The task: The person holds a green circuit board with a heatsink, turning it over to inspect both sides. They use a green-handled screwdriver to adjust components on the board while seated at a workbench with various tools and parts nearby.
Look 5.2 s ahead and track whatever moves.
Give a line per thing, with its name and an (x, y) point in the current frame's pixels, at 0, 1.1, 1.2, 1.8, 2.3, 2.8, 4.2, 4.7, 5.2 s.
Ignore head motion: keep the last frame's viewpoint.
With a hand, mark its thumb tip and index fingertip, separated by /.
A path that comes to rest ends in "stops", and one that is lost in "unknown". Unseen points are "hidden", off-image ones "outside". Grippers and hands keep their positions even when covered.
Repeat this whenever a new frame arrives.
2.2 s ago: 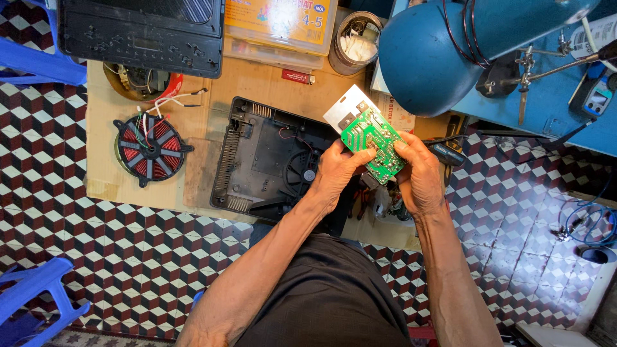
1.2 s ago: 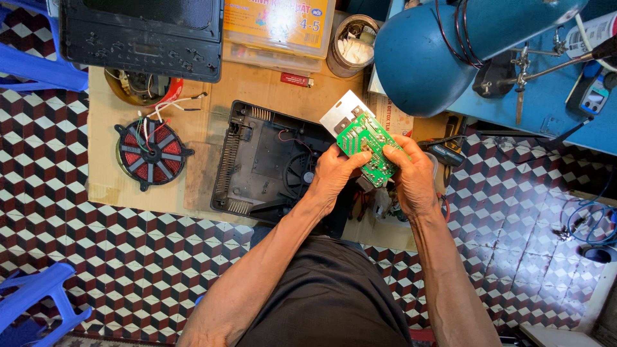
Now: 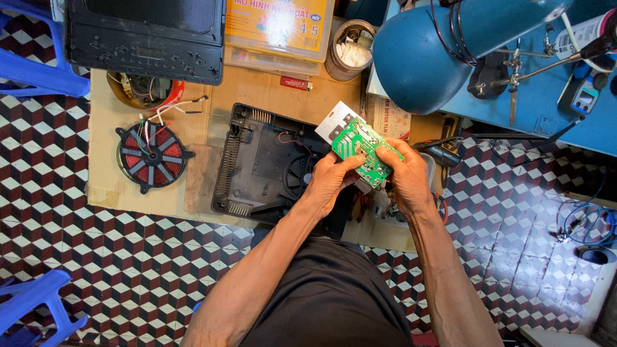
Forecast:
green circuit board with heatsink: (358, 146) (347, 126) (352, 125) (339, 127) (348, 132) (357, 134) (353, 127) (350, 123) (354, 118)
green-handled utility knife: hidden hidden hidden hidden hidden hidden (408, 190) (423, 205) (386, 158)
thin metal blade tool: (514, 92) (529, 85) (520, 82) (549, 120) (529, 237) (443, 215) (518, 86) stops
left hand: (360, 157)/(361, 149) (357, 135)/(354, 123) (360, 132)/(357, 120) (349, 134)/(347, 127) (356, 143)/(354, 132) (361, 146)/(364, 137) (357, 140)/(357, 128) (353, 134)/(355, 123) (364, 134)/(360, 121)
right hand: (382, 148)/(375, 141) (509, 101)/(524, 102) (507, 101)/(515, 105) (550, 144)/(546, 143) (596, 237)/(577, 240) (446, 190)/(425, 193) (402, 196)/(416, 193) (421, 204)/(417, 194) (394, 155)/(387, 141)

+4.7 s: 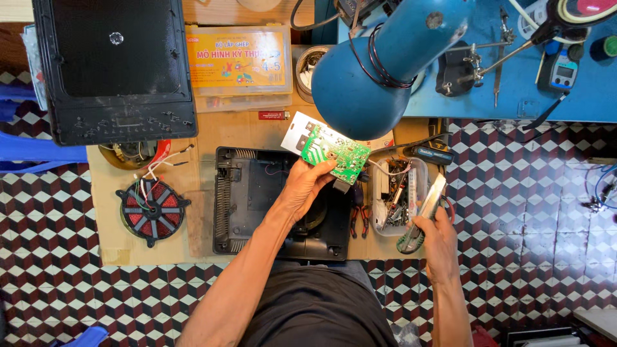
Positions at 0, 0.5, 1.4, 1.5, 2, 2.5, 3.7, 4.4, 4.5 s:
green-handled utility knife: (422, 216) (365, 181) (374, 187) (374, 188) (375, 188) (374, 190) (379, 193) stops
left hand: (331, 161)/(333, 148) (340, 160)/(336, 147) (340, 164)/(339, 150) (338, 164)/(337, 150) (338, 165)/(334, 150) (337, 169)/(336, 158) stops
right hand: (419, 216)/(415, 205) (371, 178)/(365, 163) (351, 166)/(354, 160) (351, 166)/(353, 160) (347, 168)/(347, 159) (345, 172)/(348, 164) (350, 171)/(355, 167) stops

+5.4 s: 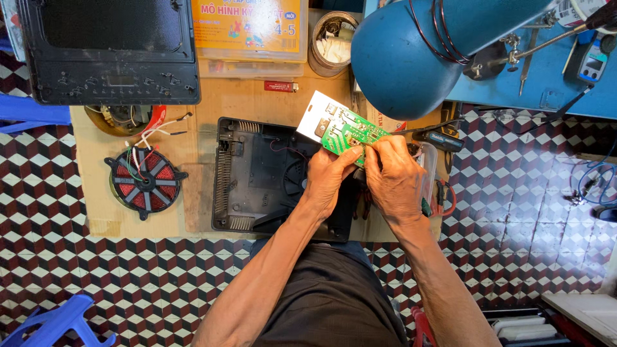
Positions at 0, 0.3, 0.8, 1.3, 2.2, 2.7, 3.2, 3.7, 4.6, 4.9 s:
green circuit board with heatsink: (341, 129) (342, 128) (342, 127) (343, 125) (343, 125) (343, 125) (343, 126) (342, 125) (351, 126) (358, 118)
green-handled utility knife: (399, 180) (400, 178) (402, 178) (400, 177) (399, 176) (399, 176) (400, 176) (399, 176) (413, 192) (415, 211)
left hand: (355, 150)/(353, 136) (357, 149)/(356, 136) (357, 149)/(357, 137) (356, 148)/(355, 136) (357, 148)/(357, 135) (357, 149)/(357, 137) (356, 149)/(356, 137) (356, 150)/(356, 137) (353, 142)/(359, 131) (362, 134)/(367, 123)
right hand: (366, 148)/(372, 148) (366, 148)/(372, 147) (367, 150)/(372, 148) (367, 149)/(372, 146) (368, 146)/(374, 145) (367, 146)/(374, 146) (368, 148)/(372, 146) (368, 146)/(374, 146) (422, 146)/(414, 152) (430, 170)/(420, 174)

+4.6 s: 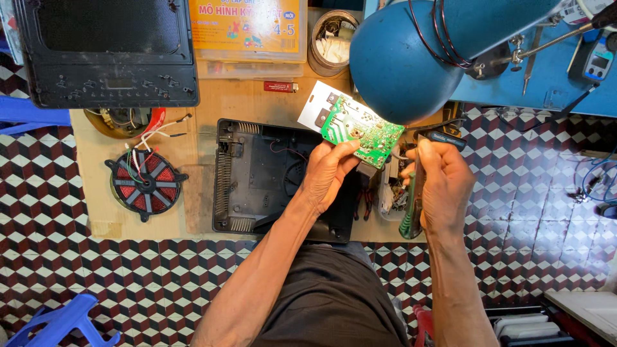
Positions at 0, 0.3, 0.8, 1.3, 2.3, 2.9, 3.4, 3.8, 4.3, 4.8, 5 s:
green circuit board with heatsink: (352, 126) (358, 118) (381, 122) (383, 124) (383, 129) (374, 128) (367, 128) (359, 122) stops
green-handled utility knife: (415, 193) (417, 212) (407, 215) (406, 214) (378, 236) (516, 197) (479, 154) (446, 164) (438, 164) (427, 168) (417, 173)
left hand: (354, 143)/(360, 131) (363, 134)/(368, 123) (384, 131)/(388, 119) (382, 130)/(388, 122) (373, 133)/(384, 123) (369, 135)/(376, 125) (364, 139)/(372, 127) (364, 133)/(368, 122) (369, 129)/(372, 116) (373, 130)/(374, 119) (374, 130)/(376, 119)
right hand: (424, 147)/(415, 152) (432, 170)/(421, 174) (419, 171)/(407, 178) (416, 172)/(405, 178) (383, 222)/(387, 206) (477, 192)/(468, 187) (420, 144)/(422, 136) (396, 139)/(408, 135) (392, 136)/(401, 126) (390, 137)/(399, 127) (388, 138)/(395, 129)

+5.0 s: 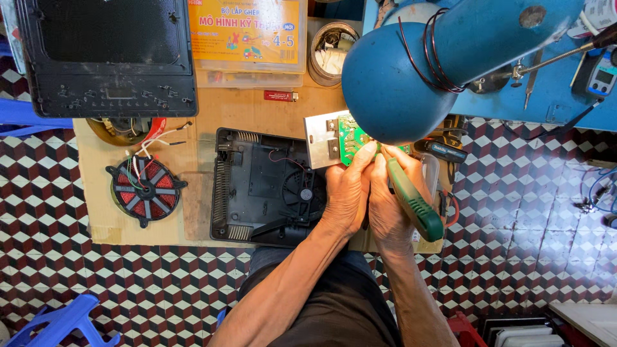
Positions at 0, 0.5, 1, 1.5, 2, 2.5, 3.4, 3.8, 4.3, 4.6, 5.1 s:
green circuit board with heatsink: (356, 139) (354, 141) (359, 142) (363, 145) (365, 145) (367, 146) (367, 146) (362, 147) (362, 150) (360, 150) (357, 146)
green-handled utility knife: (410, 195) (408, 199) (418, 197) (428, 199) (439, 202) (440, 203) (446, 201) (450, 197) (458, 189) (455, 190) (442, 190)
left hand: (369, 148)/(371, 137) (366, 150)/(366, 139) (371, 151)/(371, 138) (370, 155)/(373, 145) (371, 156)/(374, 145) (367, 157)/(378, 155) (362, 157)/(371, 147) (357, 157)/(367, 148) (367, 161)/(371, 149) stops
right hand: (381, 159)/(388, 149) (378, 163)/(383, 152) (385, 162)/(390, 151) (386, 167)/(390, 155) (391, 169)/(395, 156) (391, 172)/(393, 157) (392, 174)/(395, 160) (394, 173)/(398, 159) (398, 173)/(401, 158) (395, 171)/(398, 155) (390, 171)/(390, 155)

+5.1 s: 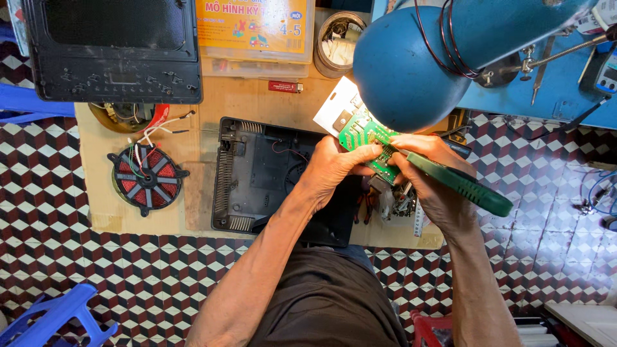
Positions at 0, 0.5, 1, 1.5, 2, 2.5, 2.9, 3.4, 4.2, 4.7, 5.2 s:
green circuit board with heatsink: (362, 133) (364, 133) (365, 133) (369, 138) (366, 134) (366, 134) (362, 131) (368, 134) (361, 127) (353, 125) (346, 123)
green-handled utility knife: (448, 178) (445, 188) (441, 188) (455, 192) (464, 180) (472, 171) (460, 170) (424, 228) (398, 272) (371, 272) (385, 245)
left hand: (375, 149)/(379, 139) (376, 151)/(377, 139) (376, 151)/(378, 142) (380, 153)/(382, 138) (368, 139)/(376, 129) (370, 142)/(376, 132) (369, 140)/(371, 130) (361, 142)/(370, 130) (355, 143)/(361, 127) (343, 139)/(351, 127) (340, 137)/(348, 128)
right hand: (396, 158)/(397, 142) (396, 169)/(393, 151) (393, 168)/(391, 149) (403, 171)/(400, 159) (414, 155)/(414, 144) (410, 153)/(413, 139) (399, 156)/(407, 143) (397, 186)/(415, 165) (387, 263)/(381, 214) (388, 257)/(374, 230) (380, 212)/(375, 187)

